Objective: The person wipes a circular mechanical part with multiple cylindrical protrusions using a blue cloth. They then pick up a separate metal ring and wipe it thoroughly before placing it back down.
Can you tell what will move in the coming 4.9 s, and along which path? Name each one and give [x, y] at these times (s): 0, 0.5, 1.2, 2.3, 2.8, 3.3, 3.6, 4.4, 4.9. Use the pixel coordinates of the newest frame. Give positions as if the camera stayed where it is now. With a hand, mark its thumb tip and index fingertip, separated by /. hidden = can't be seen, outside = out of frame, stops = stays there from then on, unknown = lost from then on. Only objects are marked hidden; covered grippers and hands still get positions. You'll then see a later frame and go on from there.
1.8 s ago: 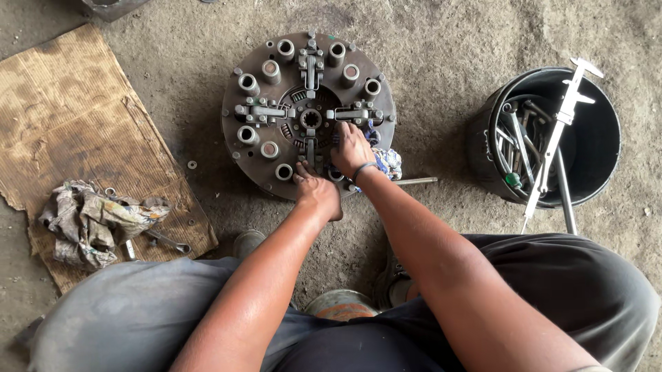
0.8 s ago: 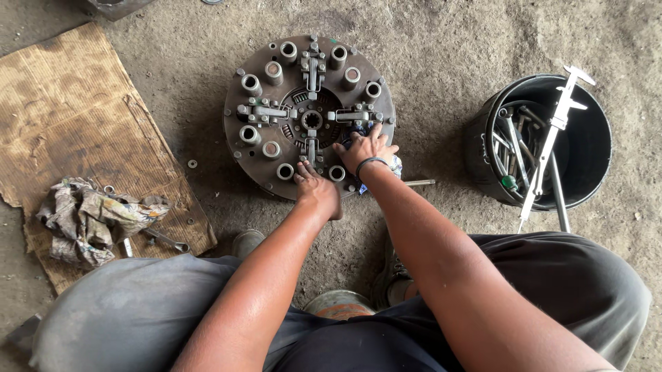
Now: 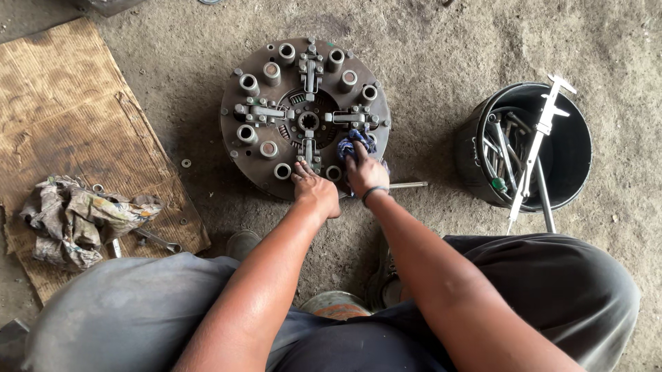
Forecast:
blue patterned cloth: [357, 146] [358, 163] [354, 169] [376, 124] [405, 124] [387, 147] [363, 165] [356, 137] [386, 147]
left hand: [331, 211]/[314, 180] [331, 211]/[313, 179] [328, 208]/[314, 177] [373, 141]/[379, 137] [351, 161]/[344, 134] [329, 191]/[301, 143] [317, 191]/[304, 143] [356, 133]/[362, 140] [312, 147]/[308, 148]
right hand: [347, 156]/[356, 140] [336, 149]/[355, 138] [353, 154]/[349, 142] [404, 111]/[388, 113] [420, 124]/[424, 118] [373, 170]/[373, 174] [356, 190]/[357, 192] [346, 161]/[355, 130] [373, 168]/[380, 161]

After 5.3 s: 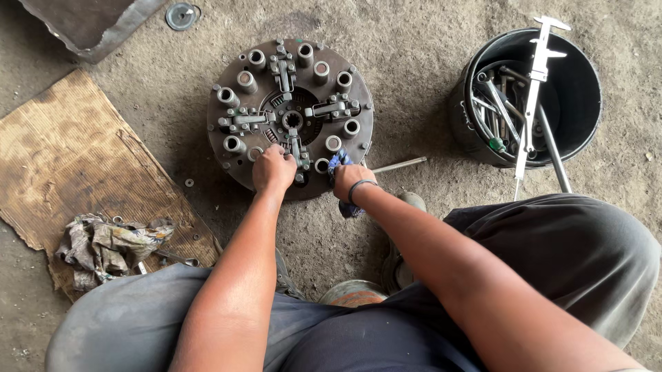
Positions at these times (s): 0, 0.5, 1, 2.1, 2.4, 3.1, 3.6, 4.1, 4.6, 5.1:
blue patterned cloth: [340, 174] [292, 197] [365, 114] [343, 131] [332, 148] [399, 122] [352, 146] [380, 159] [351, 154] [365, 156]
left hand: [288, 155]/[283, 151] [288, 150]/[286, 154] [265, 164]/[257, 180] [280, 174]/[261, 179] [258, 168]/[235, 165] [304, 167]/[295, 137] [319, 206]/[317, 157] stops
right hand: [340, 181]/[343, 176] [283, 194]/[291, 184] [358, 130]/[371, 114] [340, 148]/[344, 125] [330, 165]/[332, 144] [396, 128]/[406, 118] [352, 164]/[352, 156] [380, 165]/[389, 167] [351, 176]/[349, 149] [371, 168]/[377, 158]

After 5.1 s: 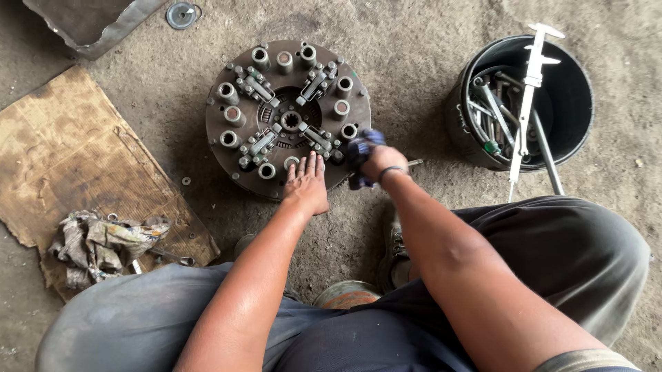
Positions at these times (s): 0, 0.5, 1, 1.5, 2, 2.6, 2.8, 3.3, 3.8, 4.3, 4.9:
blue patterned cloth: [362, 153] [365, 135] [351, 165] [374, 98] [361, 94] [345, 204] [340, 150] [338, 97] [327, 93] [314, 100] [321, 89]
left hand: [319, 203]/[317, 153] [324, 203]/[316, 154] [330, 207]/[318, 154] [320, 192]/[320, 153] [326, 192]/[324, 151] [326, 200]/[324, 150] [335, 164]/[327, 147] [271, 153]/[239, 137] [278, 156]/[239, 144] stops
right hand: [369, 165]/[374, 155] [351, 158]/[359, 154] [358, 174]/[356, 173] [368, 113]/[376, 106] [360, 112]/[365, 115] [354, 198]/[356, 192] [342, 153]/[342, 151] [331, 109]/[343, 82] [312, 123]/[321, 109] [316, 128]/[322, 124] [317, 113]/[324, 93]

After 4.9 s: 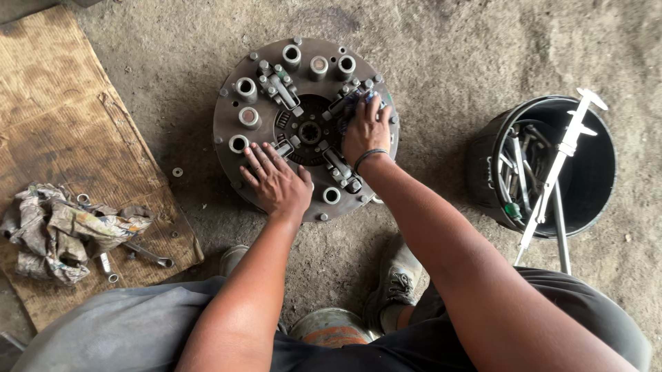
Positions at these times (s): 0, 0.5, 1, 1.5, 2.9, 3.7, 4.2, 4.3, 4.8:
blue patterned cloth: [360, 105] [361, 104] [353, 115] [361, 118] [345, 126] [346, 131] [326, 86] [335, 95] [294, 120]
right hand: [351, 129]/[361, 109] [342, 138]/[359, 123] [344, 138]/[362, 118] [343, 144]/[370, 130] [351, 144]/[353, 141] [327, 144]/[337, 140] [323, 101]/[324, 87] [318, 109]/[320, 92] [306, 135]/[308, 123]

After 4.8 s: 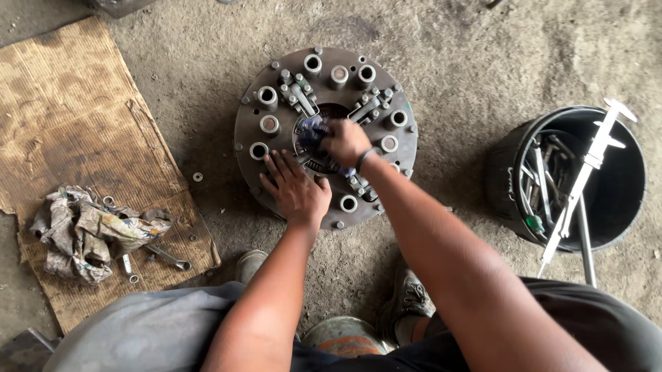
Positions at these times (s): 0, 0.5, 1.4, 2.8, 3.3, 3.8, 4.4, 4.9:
blue patterned cloth: [312, 131] [362, 178] [381, 186] hidden hidden hidden [388, 151] [383, 181]
left hand: [321, 178]/[282, 151] [358, 178]/[356, 154] [359, 186]/[364, 159] unknown
right hand: [324, 145]/[327, 134] [357, 157]/[349, 164] [358, 211]/[359, 200] unknown

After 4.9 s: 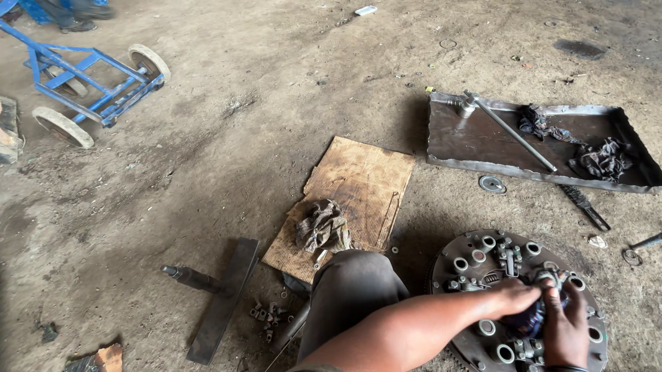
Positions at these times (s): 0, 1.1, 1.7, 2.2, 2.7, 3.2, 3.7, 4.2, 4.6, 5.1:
blue patterned cloth: [530, 313] [550, 325] [544, 328] [538, 330] [529, 328] [526, 334] [522, 307] [526, 318] [525, 317] [520, 322]
left hand: [548, 283]/[534, 303] [537, 332]/[541, 314] [526, 334]/[526, 324] [519, 333]/[520, 326] [510, 335]/[514, 328] [506, 336]/[510, 331] [512, 309]/[511, 301] [505, 322]/[506, 305] [520, 322]/[527, 293] [507, 326]/[516, 297]
right hand: [558, 293]/[564, 287] [567, 311]/[554, 311] [559, 318]/[552, 316] [553, 318]/[545, 318] [543, 316]/[537, 319] [540, 314]/[539, 321] [525, 306]/[520, 303] [540, 310]/[532, 319] [545, 310]/[527, 319] [535, 312]/[520, 327]

